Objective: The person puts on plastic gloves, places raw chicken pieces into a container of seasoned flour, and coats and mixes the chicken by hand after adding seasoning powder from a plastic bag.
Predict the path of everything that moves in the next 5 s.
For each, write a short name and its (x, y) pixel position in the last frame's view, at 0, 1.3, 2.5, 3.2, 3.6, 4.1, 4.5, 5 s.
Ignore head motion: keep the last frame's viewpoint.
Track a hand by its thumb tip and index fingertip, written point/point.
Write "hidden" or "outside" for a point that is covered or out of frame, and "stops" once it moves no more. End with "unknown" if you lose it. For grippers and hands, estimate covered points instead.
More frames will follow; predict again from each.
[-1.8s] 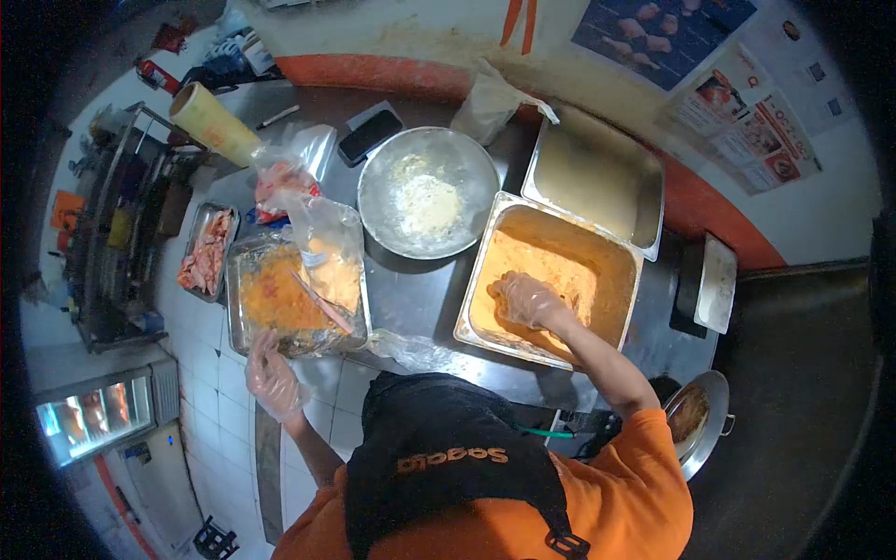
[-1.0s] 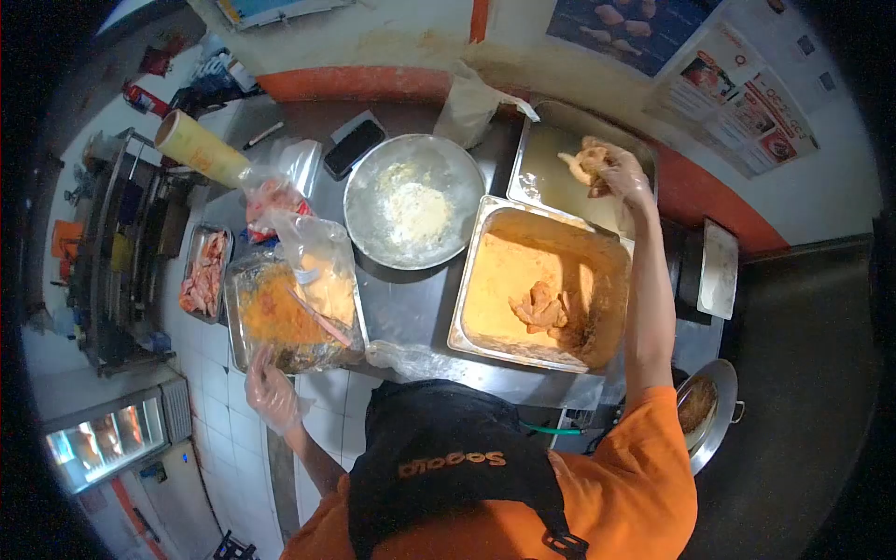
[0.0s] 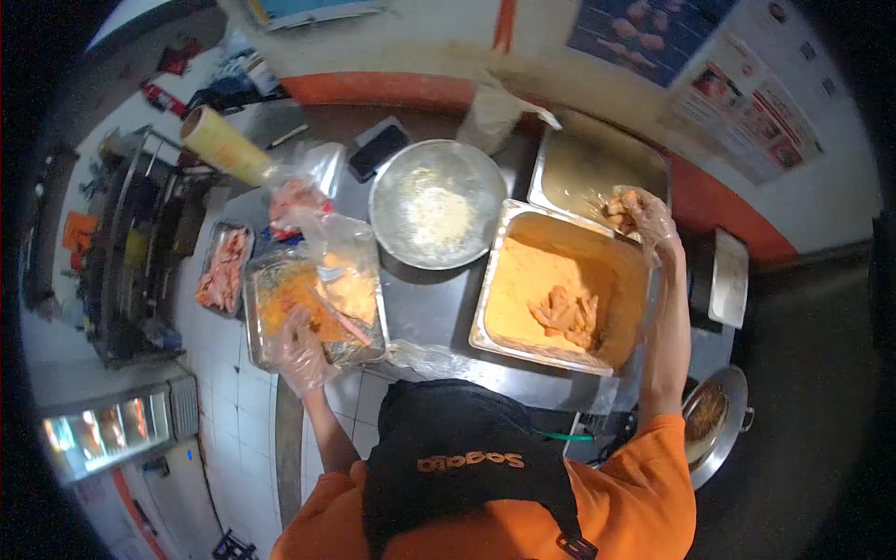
clear plastic bag of seasoning powder: (343, 269) (343, 281) (629, 311) (607, 301) (604, 298) (598, 294) (609, 288) (626, 295)
bunch of raw chicken pieces: (622, 210) (576, 334) stops
left hand: (304, 327)/(302, 311) (309, 255)/(307, 257) (523, 297)/(518, 259) (550, 278)/(556, 274) (551, 293)/(557, 282) (545, 277)/(549, 261) (553, 299)/(561, 270) (528, 272)/(525, 236)
right hand: (626, 193)/(617, 202) (521, 325)/(515, 298) (708, 314)/(704, 297) (666, 298)/(666, 284) (659, 304)/(670, 262) (657, 302)/(665, 287) (685, 293)/(686, 280) (706, 305)/(708, 285)

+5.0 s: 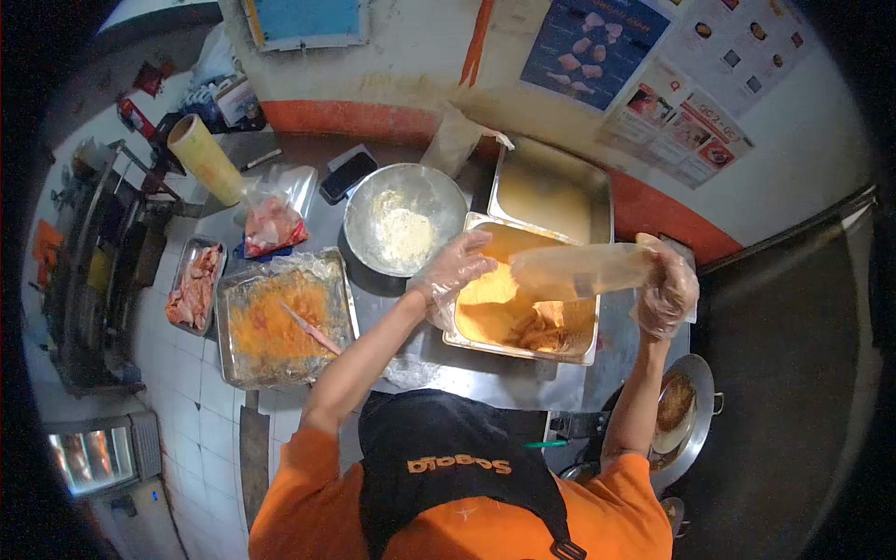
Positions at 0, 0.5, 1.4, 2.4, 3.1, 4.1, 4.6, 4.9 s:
clear plastic bag of seasoning powder: (581, 270) (583, 282) (604, 297) (101, 243) (180, 240) hidden hidden hidden
bunch of raw chicken pieces: (542, 329) (542, 329) (542, 329) hidden hidden (515, 323) (509, 314) (506, 308)
left hand: (494, 264)/(487, 238) (493, 278)/(493, 232) (545, 291)/(546, 275) (83, 283)/(76, 275) (174, 270)/(170, 264) (203, 381)/(188, 358) (516, 307)/(504, 299) (506, 282)/(498, 290)
right hand: (650, 263)/(648, 244) (649, 259)/(648, 249) (713, 309)/(718, 273) (506, 286)/(508, 275) (377, 294)/(381, 258) (517, 334)/(511, 320) (535, 328)/(537, 300) (514, 323)/(518, 289)

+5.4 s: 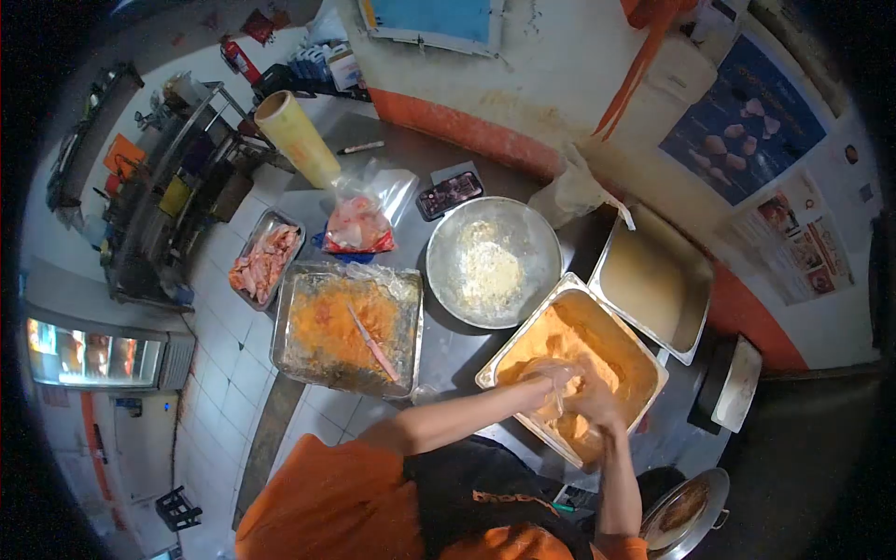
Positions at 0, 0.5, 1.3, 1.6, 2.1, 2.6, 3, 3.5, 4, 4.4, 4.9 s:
bunch of raw chicken pieces: (568, 396) (566, 370) (566, 383) (572, 375) (549, 399) (554, 362) (558, 388) (542, 377) (567, 389) (555, 371) (551, 400)
left hand: (579, 379)/(576, 372) (570, 339)/(563, 347) (578, 352)/(565, 360) (582, 349)/(579, 359) (563, 367)/(545, 370) (579, 328)/(558, 329) (574, 370)/(556, 371) (563, 331)/(549, 337) (566, 378)/(550, 373) (570, 342)/(564, 344) (566, 378)/(551, 383)
right hand: (561, 397)/(569, 363) (564, 367)/(566, 359) (571, 405)/(595, 379) (574, 389)/(590, 362) (558, 415)/(569, 397) (564, 353)/(560, 351) (550, 394)/(569, 368) (564, 366)/(565, 368) (570, 403)/(590, 369) (574, 354)/(575, 362) (542, 412)/(567, 384)

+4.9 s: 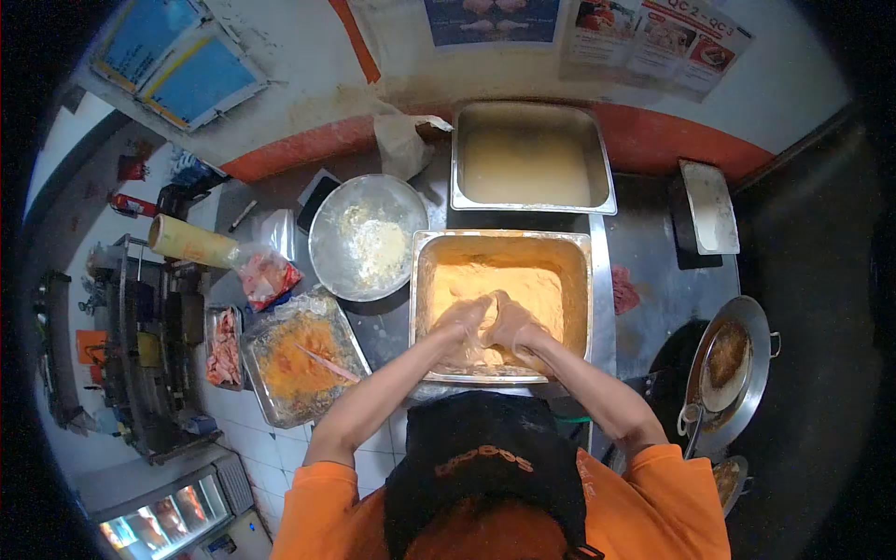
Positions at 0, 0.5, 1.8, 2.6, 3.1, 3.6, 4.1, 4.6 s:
bunch of raw chicken pieces: (489, 325) (479, 302) (479, 321) (482, 328) (489, 320) (490, 320) (483, 308) (487, 306)
left hand: (486, 297)/(484, 309) (473, 262)/(471, 277) (497, 296)/(492, 314) (486, 304)/(474, 310) (480, 274)/(478, 277) (478, 307)/(474, 306) (481, 299)/(477, 296) (475, 253)/(475, 261)
right hand: (482, 341)/(499, 302) (471, 283)/(482, 291) (479, 339)/(483, 306) (475, 332)/(479, 304) (475, 299)/(479, 288) (488, 334)/(490, 303) (502, 338)/(517, 323) (485, 281)/(491, 284)

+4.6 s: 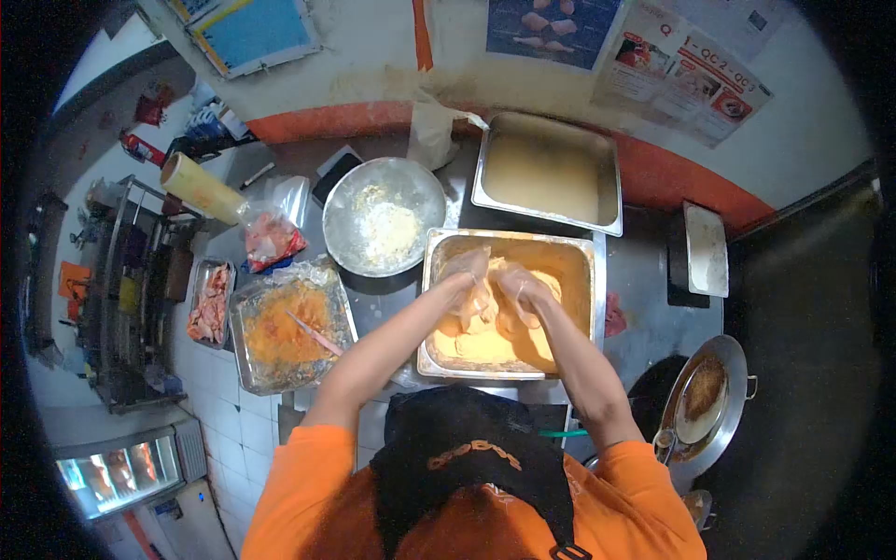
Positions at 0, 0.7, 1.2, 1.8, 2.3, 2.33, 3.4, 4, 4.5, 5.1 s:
bunch of raw chicken pieces: (487, 304) (492, 302) (473, 324) (483, 298) (508, 275) (508, 272) (487, 285) (503, 286) (501, 295) (508, 294)
left hand: (485, 251)/(482, 259) (482, 284)/(483, 290) (449, 295)/(457, 277) (459, 271)/(463, 254) stops
right hand: (490, 278)/(494, 283) (496, 319)/(501, 288) (483, 328)/(466, 294) (490, 318)/(468, 295) (512, 278)/(501, 248) (511, 279)/(502, 246) (486, 295)/(485, 280) (509, 296)/(504, 269) (505, 322)/(498, 283) (502, 299)/(504, 281)

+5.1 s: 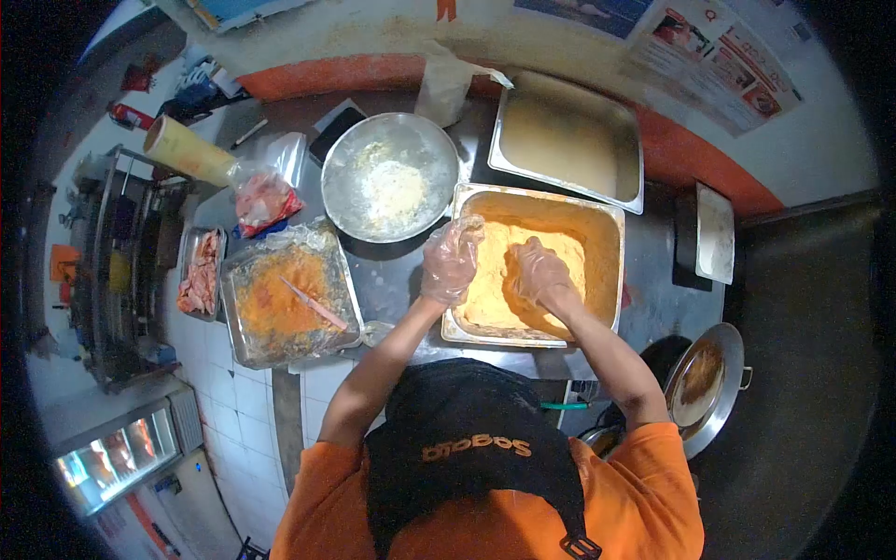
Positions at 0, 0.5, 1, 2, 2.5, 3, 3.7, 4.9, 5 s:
bunch of raw chicken pieces: (522, 266) (529, 277) (525, 284) (518, 274) (560, 243) (583, 160) (588, 181) (595, 240) (564, 261)
steel pan of orange seasoned flour: (533, 266) (532, 265) (529, 264) (530, 263) (531, 262) (543, 256) stops
right hand: (516, 271)/(518, 252) (522, 293)/(527, 258) (525, 296)/(537, 269) (510, 289)/(528, 250) (544, 249)/(547, 233) (576, 162)/(576, 159) (576, 181)/(577, 177) (594, 256)/(579, 228) (578, 278)/(559, 252)

